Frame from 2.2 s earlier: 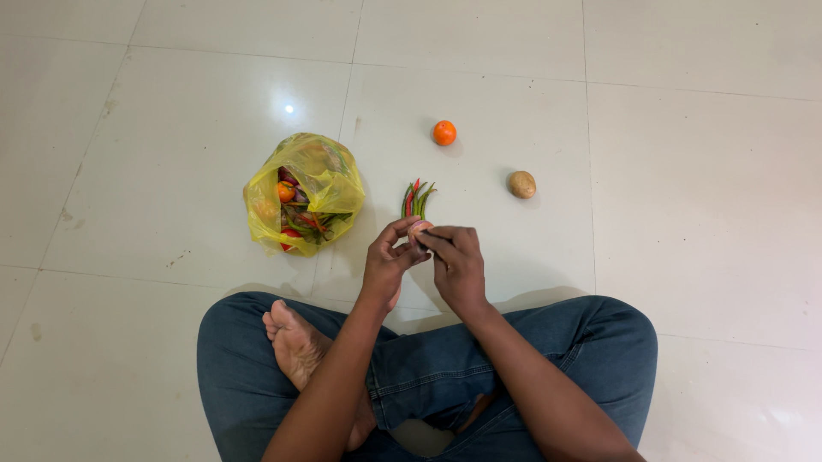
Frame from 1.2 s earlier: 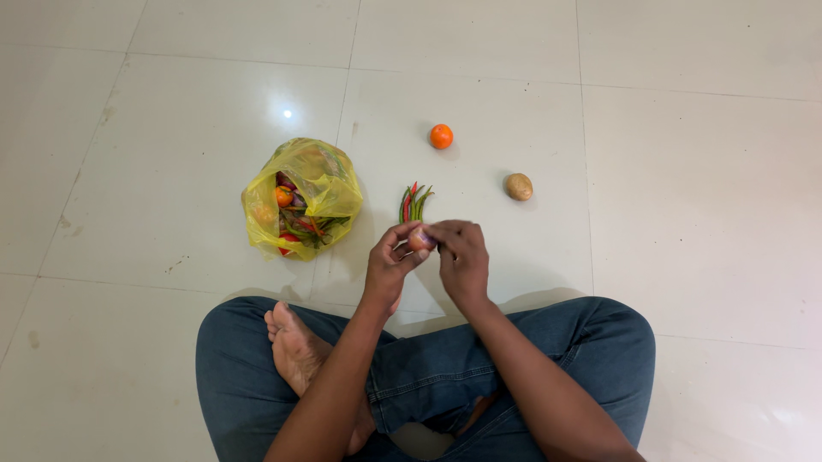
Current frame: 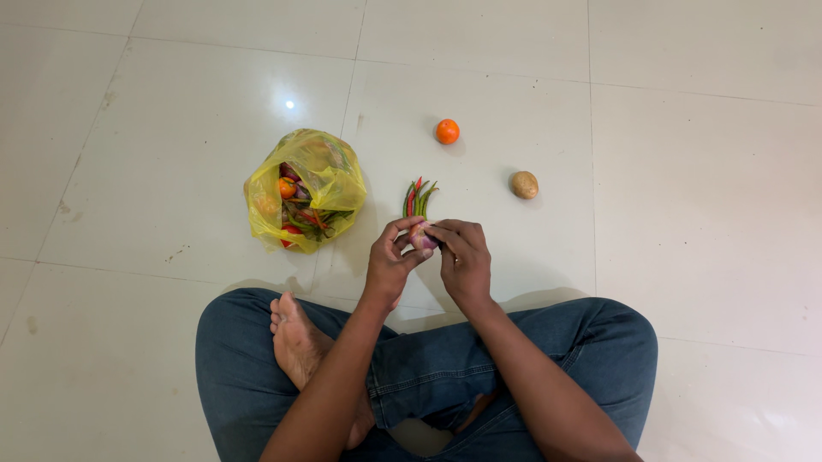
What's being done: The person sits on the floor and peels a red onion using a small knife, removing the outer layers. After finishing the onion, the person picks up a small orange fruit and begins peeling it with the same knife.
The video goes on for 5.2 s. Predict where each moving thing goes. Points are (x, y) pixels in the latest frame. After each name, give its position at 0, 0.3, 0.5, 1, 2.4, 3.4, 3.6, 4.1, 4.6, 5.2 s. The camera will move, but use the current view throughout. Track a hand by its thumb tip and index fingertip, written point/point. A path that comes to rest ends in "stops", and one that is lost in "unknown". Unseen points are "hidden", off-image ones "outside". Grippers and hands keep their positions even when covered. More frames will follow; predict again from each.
left hand: (431, 254)/(421, 220) (432, 252)/(425, 220) (429, 253)/(423, 219) (425, 248)/(418, 217) (432, 257)/(424, 224) (426, 259)/(424, 225) (425, 249)/(421, 224) (416, 243)/(420, 218) stops

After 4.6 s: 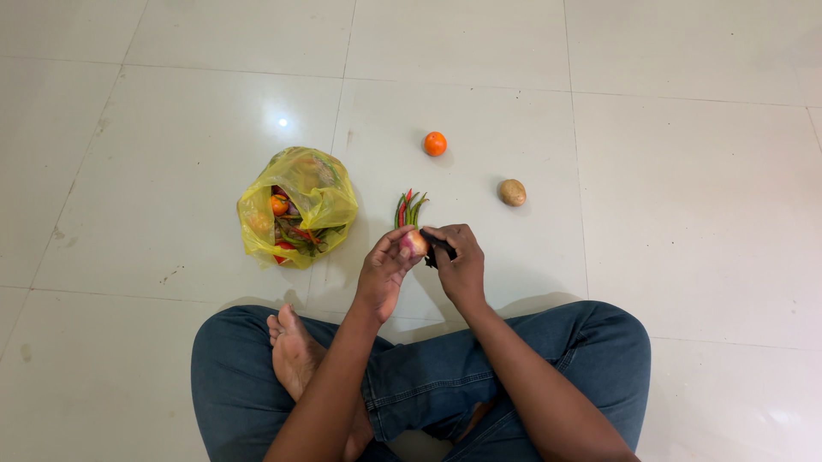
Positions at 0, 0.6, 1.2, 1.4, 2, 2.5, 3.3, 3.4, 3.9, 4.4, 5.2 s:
small black tool: (437, 248) (429, 255) (429, 253) (434, 250) (439, 249) (416, 244) (418, 249) (419, 249) (420, 252) (423, 246) (433, 245)
left hand: (407, 249)/(410, 229) (408, 249)/(403, 232) (415, 255)/(403, 234) (416, 257)/(406, 232) (421, 261)/(418, 237) (399, 241)/(405, 232) (425, 268)/(417, 237) (423, 264)/(415, 235) (398, 239)/(406, 228) (414, 251)/(411, 226) (412, 250)/(418, 232)
right hand: (437, 245)/(428, 228) (431, 254)/(420, 239) (432, 252)/(420, 236) (436, 249)/(424, 233) (441, 246)/(427, 231) (426, 257)/(410, 243) (441, 251)/(421, 238) (439, 249)/(421, 236) (426, 254)/(418, 242) (432, 252)/(423, 237) (438, 247)/(427, 231)

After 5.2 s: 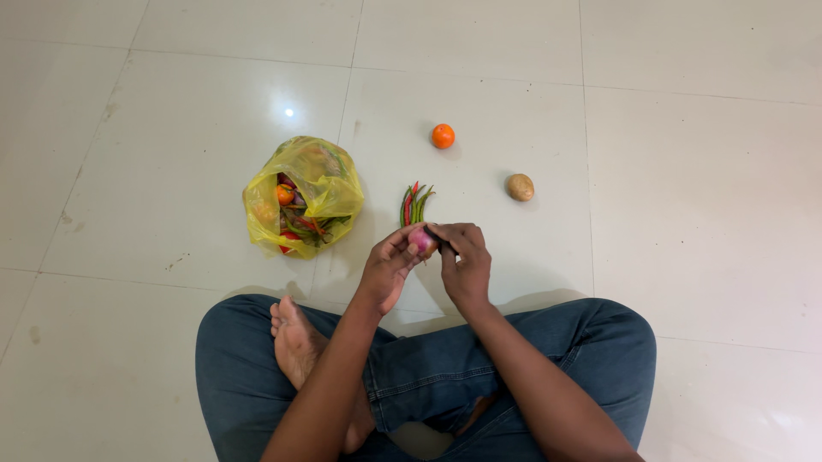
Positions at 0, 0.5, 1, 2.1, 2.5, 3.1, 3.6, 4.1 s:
red onion: (423, 243) (413, 231) (425, 241) (411, 233) (409, 227) (417, 240) (410, 228) (425, 244)
small black tool: (438, 240) (420, 246) (441, 241) (427, 242) (445, 242) (431, 241) (442, 246) (436, 243)
left hand: (417, 244)/(423, 226) (399, 236)/(410, 222) (414, 245)/(424, 226) (405, 237)/(407, 222) (413, 237)/(404, 213) (425, 255)/(416, 223) (414, 239)/(408, 215) (425, 263)/(426, 226)
right hand: (443, 242)/(433, 226) (428, 255)/(416, 241) (447, 241)/(435, 226) (435, 247)/(424, 233) (445, 244)/(439, 226) (437, 244)/(428, 230) (443, 245)/(434, 229) (447, 244)/(432, 232)

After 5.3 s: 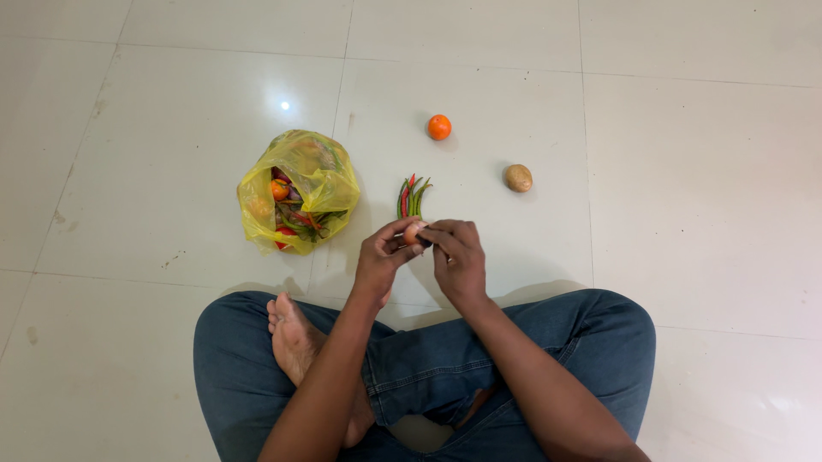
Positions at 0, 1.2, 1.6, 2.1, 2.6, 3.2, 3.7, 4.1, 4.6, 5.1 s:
small black tool: (425, 240) (437, 236) (423, 232) (439, 238) hidden hidden (423, 240) (434, 234) (420, 237) (445, 243)
left hand: (420, 250)/(416, 219) (424, 248)/(427, 225) (411, 238)/(411, 221) (415, 240)/(421, 219) (414, 240)/(407, 218) (396, 227)/(399, 220) (407, 230)/(411, 214) (422, 246)/(424, 221) (398, 231)/(408, 220) (425, 249)/(427, 222)

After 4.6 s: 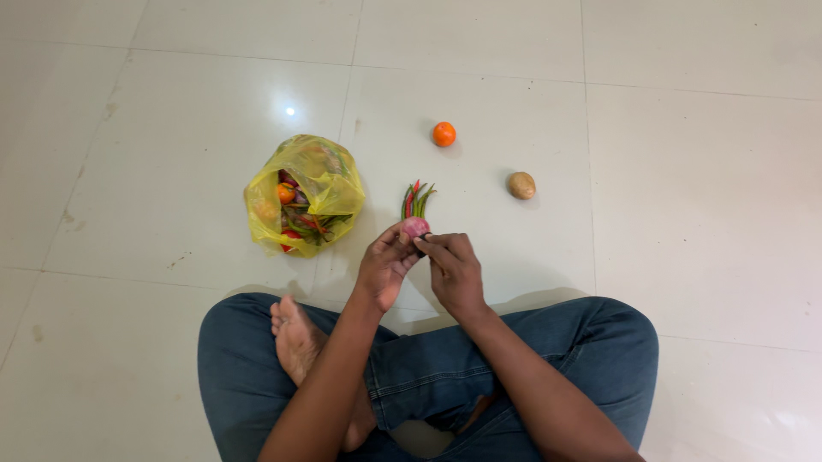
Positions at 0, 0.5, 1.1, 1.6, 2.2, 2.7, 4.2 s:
red onion: (415, 231) (430, 247) (428, 246) (415, 233) (425, 244) (421, 239) (429, 242)
small black tool: (425, 240) (449, 247) (438, 240) (423, 243) (436, 240) hidden hidden
left hand: (403, 234)/(413, 224) (429, 252)/(432, 225) (414, 239)/(429, 227) (399, 232)/(416, 221) (426, 249)/(429, 221) stops
right hand: (432, 252)/(418, 238) (450, 239)/(436, 227) (449, 242)/(436, 228) (433, 254)/(418, 238) (448, 241)/(430, 227) (444, 245)/(426, 231) (450, 240)/(432, 226)

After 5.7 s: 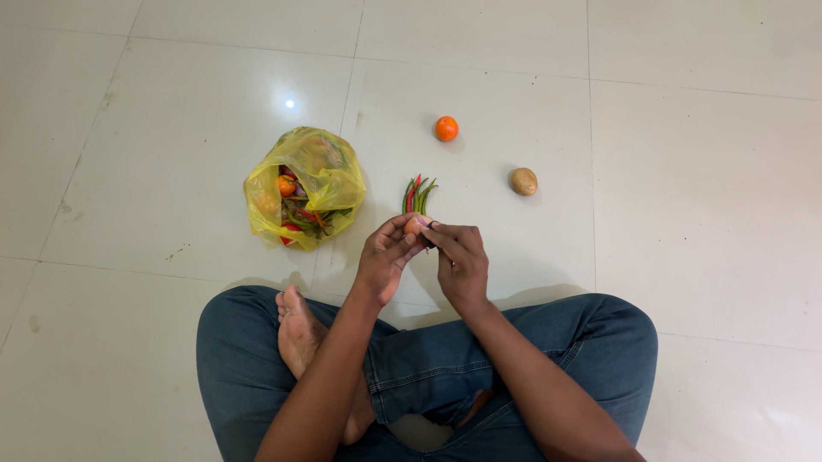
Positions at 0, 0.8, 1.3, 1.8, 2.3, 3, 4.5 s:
small black tool: (432, 231) (430, 233) (449, 239) (438, 236) (431, 239) (420, 242) (425, 246)
right hand: (438, 242)/(426, 227) (436, 242)/(425, 226) (452, 234)/(442, 221) (445, 237)/(437, 223) (439, 247)/(424, 232) (432, 249)/(417, 234) (428, 246)/(420, 233)

